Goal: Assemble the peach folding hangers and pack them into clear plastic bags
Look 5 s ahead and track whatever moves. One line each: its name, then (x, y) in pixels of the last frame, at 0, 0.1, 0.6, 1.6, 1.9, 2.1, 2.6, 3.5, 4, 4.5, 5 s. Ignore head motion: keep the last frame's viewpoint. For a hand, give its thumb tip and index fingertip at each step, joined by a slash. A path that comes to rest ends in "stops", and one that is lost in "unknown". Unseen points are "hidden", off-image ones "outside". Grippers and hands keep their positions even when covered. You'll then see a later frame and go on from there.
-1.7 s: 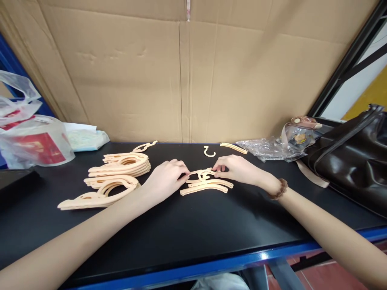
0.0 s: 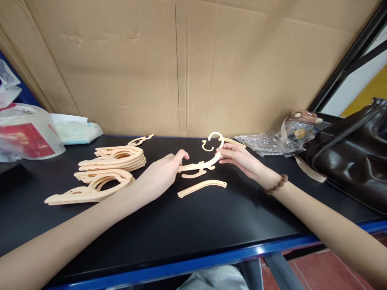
peach hanger hook: (216, 139) (216, 140) (214, 141) (206, 144) (207, 146) (207, 148) (207, 151) (205, 155) (204, 156) (208, 152) (195, 141)
peach curved hanger arm: (198, 166) (198, 167) (195, 166) (178, 172) (177, 171) (179, 170) (181, 170) (183, 167) (182, 169) (171, 166) (161, 163)
peach curved hanger arm: (203, 184) (203, 184) (203, 184) (203, 184) (203, 184) (203, 184) (203, 184) (203, 184) (203, 184) (203, 184) (222, 212)
left hand: (172, 168)/(186, 161) (170, 168)/(184, 161) (162, 170)/(180, 164) (201, 179)/(199, 178) (199, 180)/(196, 177) (199, 179)/(196, 178) (199, 177)/(195, 176) (197, 177)/(197, 181) (198, 177)/(198, 183) (194, 168)/(195, 167) (185, 162)/(186, 160)
right hand: (217, 150)/(218, 153) (216, 151)/(217, 153) (215, 153)/(214, 154) (208, 161)/(208, 164) (208, 164)/(209, 161) (207, 167)/(207, 160) (207, 166)/(204, 158) (203, 172)/(206, 167) (200, 173)/(206, 168) (204, 160)/(204, 165) (215, 189)/(210, 190)

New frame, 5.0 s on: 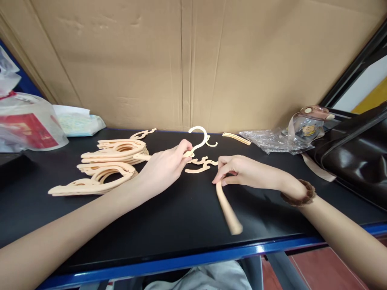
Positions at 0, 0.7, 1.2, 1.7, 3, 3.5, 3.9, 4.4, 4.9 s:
peach hanger hook: (199, 135) (201, 141) (203, 150) (204, 149) (220, 131) (249, 135) (254, 130) (248, 134) (247, 134)
peach curved hanger arm: (164, 157) (166, 165) (183, 177) (180, 182) (201, 152) (221, 151) (225, 155) (224, 159) (224, 160)
peach curved hanger arm: (227, 208) (221, 182) (220, 165) (222, 165) (235, 152) (276, 172) (273, 169) (274, 168) (271, 167)
left hand: (189, 156)/(189, 155) (194, 158)/(188, 169) (205, 164)/(208, 174) (206, 167)/(211, 173) (191, 155)/(193, 158) (197, 158)/(203, 150) (196, 165)/(198, 164) (193, 168)/(194, 158) (192, 159)/(195, 162)
right hand: (219, 185)/(213, 186) (215, 187)/(222, 183) (210, 176)/(212, 173) (209, 176)/(211, 174) (226, 149)/(224, 141) (219, 154)/(212, 151) (222, 156)/(220, 159) (217, 161)/(219, 162) (216, 163)/(218, 165)

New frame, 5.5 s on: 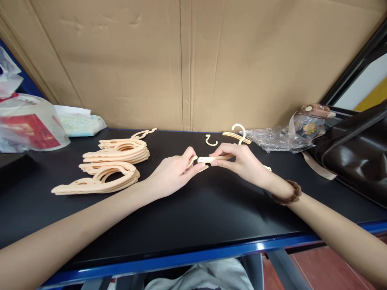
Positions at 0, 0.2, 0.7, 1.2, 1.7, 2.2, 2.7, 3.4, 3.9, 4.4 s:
peach hanger hook: (239, 130) (238, 129) (236, 133) (233, 134) (231, 140) (237, 141) (255, 145) (224, 153) (205, 157) (201, 156)
peach curved hanger arm: (218, 159) (218, 160) (220, 161) (219, 163) (218, 166) (221, 165) (222, 156) (205, 168) (197, 169) (191, 163)
peach curved hanger arm: (262, 165) (259, 163) (261, 163) (260, 163) (261, 164) (265, 172) (258, 169) (250, 164) (222, 162) (222, 170)
peach notched hanger end piece: (193, 160) (194, 162) (194, 165) (192, 165) (193, 168) (196, 167) (192, 149) (196, 166) (186, 166) (191, 149)
left hand: (204, 164)/(190, 166) (204, 163)/(192, 168) (203, 166)/(189, 177) (201, 170)/(190, 179) (200, 174)/(190, 179) (200, 169)/(195, 165) (192, 154)/(186, 160) (206, 174)/(199, 169) (186, 171)/(192, 170) (184, 155)/(190, 147)
right hand: (213, 164)/(212, 162) (212, 164)/(211, 163) (210, 167)/(210, 166) (208, 170)/(211, 169) (207, 174)/(208, 172) (207, 171)/(209, 169) (213, 159)/(217, 161) (210, 171)/(210, 168) (218, 164)/(215, 164) (209, 177)/(209, 175)

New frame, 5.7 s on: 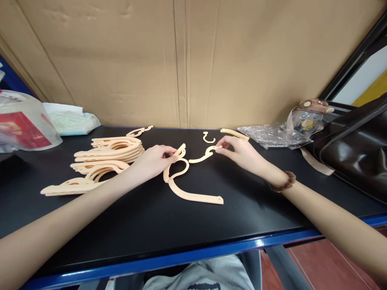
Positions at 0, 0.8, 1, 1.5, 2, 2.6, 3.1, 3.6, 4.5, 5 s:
peach hanger hook: (180, 167) (177, 162) (174, 158) (171, 155) (175, 155) (177, 151) (178, 152) (182, 158) (193, 157) (246, 194)
peach curved hanger arm: (167, 168) (168, 161) (163, 159) (148, 157) (152, 156) (155, 154) (149, 156) (151, 156) (162, 163) (250, 216)
peach curved hanger arm: (193, 197) (196, 188) (191, 179) (188, 174) (188, 177) (187, 169) (189, 173) (191, 178) (207, 171) (252, 177)
peach notched hanger end piece: (180, 152) (180, 156) (175, 151) (152, 146) (157, 145) (158, 143) (149, 147) (154, 147) (155, 152) (233, 206)
peach notched hanger end piece: (204, 155) (216, 147) (230, 157) (218, 167) (216, 175) (216, 169) (213, 176) (212, 181) (232, 162) (216, 154)
left hand: (181, 157)/(182, 159) (208, 190)/(207, 192) (205, 179)/(202, 181) (198, 177)/(192, 176) (207, 180)/(192, 179) (205, 170)/(194, 172) (206, 176)/(197, 177) (209, 181)/(198, 181) (193, 165)/(190, 163) (206, 205)/(219, 182)
right hand: (215, 149)/(217, 151) (222, 133)/(220, 143) (216, 142)/(213, 151) (213, 162)/(214, 168) (211, 174)/(224, 179) (208, 165)/(222, 175) (208, 170)/(221, 180) (211, 176)/(222, 184) (223, 170)/(226, 171) (231, 158)/(230, 167)

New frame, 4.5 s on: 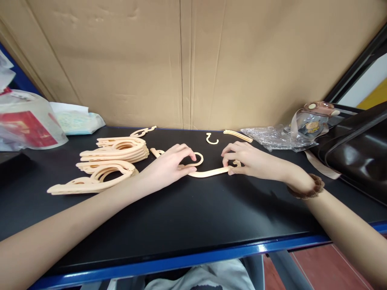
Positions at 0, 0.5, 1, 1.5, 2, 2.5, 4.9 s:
peach hanger hook: (197, 159) (250, 197) (259, 200) (218, 176) (209, 170) (208, 170) hidden
peach curved hanger arm: (166, 164) (254, 219) (265, 227) (214, 189) (203, 180) (207, 182) hidden
peach curved hanger arm: (210, 172) (257, 179) (261, 181) (247, 177) (229, 174) (220, 169) hidden
peach notched hanger end piece: (160, 153) (237, 208) (252, 219) (203, 180) (194, 170) (194, 170) hidden
peach notched hanger end piece: (236, 164) (220, 155) (222, 157) (233, 158) (229, 161) (205, 163) hidden
left hand: (197, 167)/(194, 164) (210, 207)/(223, 184) (244, 259)/(258, 218) (204, 190)/(214, 183) (188, 171)/(205, 171) (190, 176)/(210, 163) unknown
right hand: (227, 172)/(230, 173) (234, 160)/(233, 169) (231, 158)/(227, 154) (245, 158)/(240, 161) (233, 171)/(228, 173) (215, 173)/(209, 166) (216, 167)/(215, 165)

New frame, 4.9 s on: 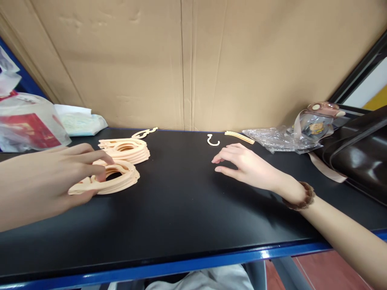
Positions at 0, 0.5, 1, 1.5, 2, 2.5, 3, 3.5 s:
peach hanger hook: (213, 141) (213, 141) (212, 142) (218, 164) stops
pair of peach notched hanger end pieces: (145, 133) (145, 133) (176, 152) (200, 166) (199, 176) (203, 180) (196, 173) (191, 170)
pair of peach curved hanger arms: (240, 136) (240, 136) (240, 136) (240, 136) (232, 136) (230, 138) (216, 150) (214, 153)
right hand: (217, 169)/(216, 167) (215, 165)/(214, 160) (213, 154)/(214, 144) (226, 157)/(221, 159) (232, 144)/(232, 146) (230, 143)/(227, 136) (220, 154)/(215, 151) (221, 157)/(221, 158)

